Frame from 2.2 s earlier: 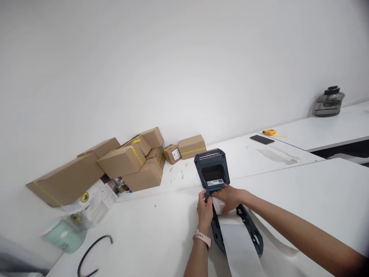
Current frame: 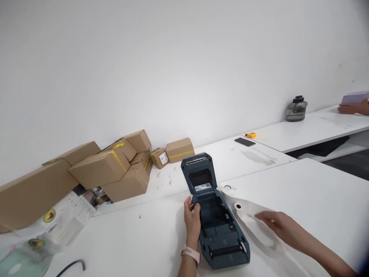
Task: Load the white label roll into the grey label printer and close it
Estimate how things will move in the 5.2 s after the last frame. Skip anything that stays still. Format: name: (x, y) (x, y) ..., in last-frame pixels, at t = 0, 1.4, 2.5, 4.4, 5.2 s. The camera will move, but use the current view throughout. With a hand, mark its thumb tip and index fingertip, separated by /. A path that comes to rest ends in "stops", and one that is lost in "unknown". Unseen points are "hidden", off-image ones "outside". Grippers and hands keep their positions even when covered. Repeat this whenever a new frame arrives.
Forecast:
dark grey label printer: (213, 215) (213, 221) (215, 219) (219, 226) (214, 225)
small white paper roll with black core: (238, 209) (218, 221) (214, 220) stops
left hand: (197, 202)/(191, 197) (203, 205)/(195, 197) (222, 273)/(233, 275) (231, 274)/outside (222, 260)/(196, 236)
right hand: (258, 221)/(254, 222) (212, 220)/(214, 222) (203, 179)/(200, 179) unknown

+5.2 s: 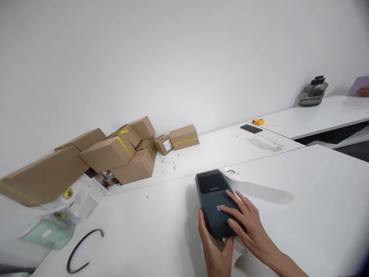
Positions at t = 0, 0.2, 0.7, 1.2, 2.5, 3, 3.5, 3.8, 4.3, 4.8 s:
dark grey label printer: (217, 204) (219, 202) (218, 200) (217, 198) (218, 197) (218, 197) (217, 197) (218, 197) (217, 201) (213, 199)
large white label roll: (232, 175) (232, 175) (232, 175) (232, 175) (232, 175) (232, 175) (232, 175) (231, 174) (215, 188) (213, 195)
small white paper roll with black core: (217, 200) (217, 200) (217, 200) (217, 200) hidden (245, 175) (242, 178) stops
left hand: (224, 232)/(200, 213) (223, 232)/(199, 212) (199, 189)/(193, 182) (205, 185)/(195, 178) (202, 186)/(196, 178) stops
right hand: (230, 220)/(222, 209) (245, 216)/(237, 197) (225, 164)/(221, 152) (214, 146)/(220, 137) unknown

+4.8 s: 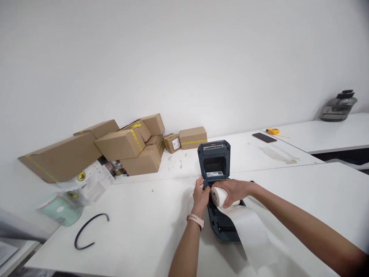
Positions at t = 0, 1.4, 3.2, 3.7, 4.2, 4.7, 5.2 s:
dark grey label printer: (220, 202) (229, 201) (229, 205) stops
left hand: (208, 188)/(203, 178) (227, 248)/(235, 265) (223, 219)/(206, 209) (242, 246)/(246, 255) unknown
right hand: (226, 209)/(213, 192) (234, 147)/(229, 148) (252, 219)/(246, 202) unknown

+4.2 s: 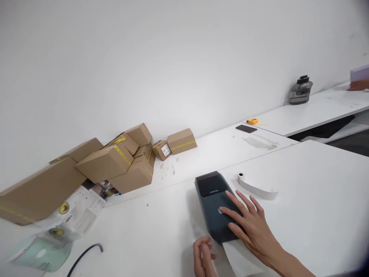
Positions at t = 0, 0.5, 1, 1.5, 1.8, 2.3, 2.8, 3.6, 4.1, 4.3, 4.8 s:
dark grey label printer: (218, 206) (221, 206) (221, 205) (219, 202) (217, 200) stops
large white label roll: (215, 196) (215, 196) (215, 196) (215, 196) (215, 196) (214, 196) (216, 197) (258, 196) (234, 172) (228, 171) (227, 172)
right hand: (230, 220)/(221, 209) (240, 222)/(233, 202) (250, 220)/(241, 200) (215, 160)/(210, 149) (204, 139)/(203, 138) (217, 205)/(204, 191) (220, 208)/(203, 194) (274, 210)/(249, 193) (241, 180)/(229, 168) (235, 178)/(225, 168) (245, 174)/(236, 169)

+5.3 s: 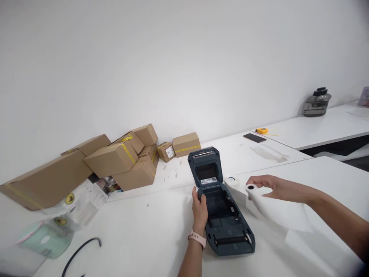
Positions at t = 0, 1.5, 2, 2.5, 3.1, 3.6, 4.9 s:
dark grey label printer: (221, 208) (219, 210) (220, 207) (219, 208) (223, 213) (223, 217) (224, 218)
small white paper roll with black core: (252, 192) hidden (220, 211) stops
left hand: (202, 195)/(195, 188) (217, 220)/(206, 200) (233, 243)/(242, 249) (234, 258)/(243, 258) (229, 259)/(238, 262) (227, 265)/(234, 264) (238, 260)/outside

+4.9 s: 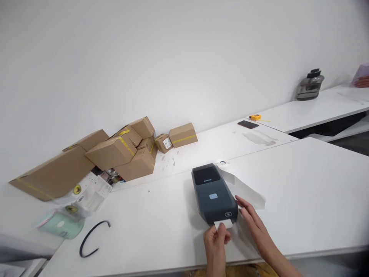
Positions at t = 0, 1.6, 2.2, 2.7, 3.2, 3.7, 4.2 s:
dark grey label printer: (213, 194) (211, 188) stops
small white paper roll with black core: (209, 189) (209, 189) (211, 190) (232, 168) (248, 175) stops
left hand: (222, 223)/(230, 239) (198, 178)/(193, 173) (199, 178)/(194, 174) (199, 178)/(193, 173) (200, 178)/(194, 173) (196, 179)/(192, 171) (195, 178)/(190, 172)
right hand: (240, 208)/(234, 197) (210, 155)/(208, 158) (212, 193)/(211, 193) (237, 173)/(225, 167) (250, 178)/(245, 175) (231, 170)/(222, 160) unknown

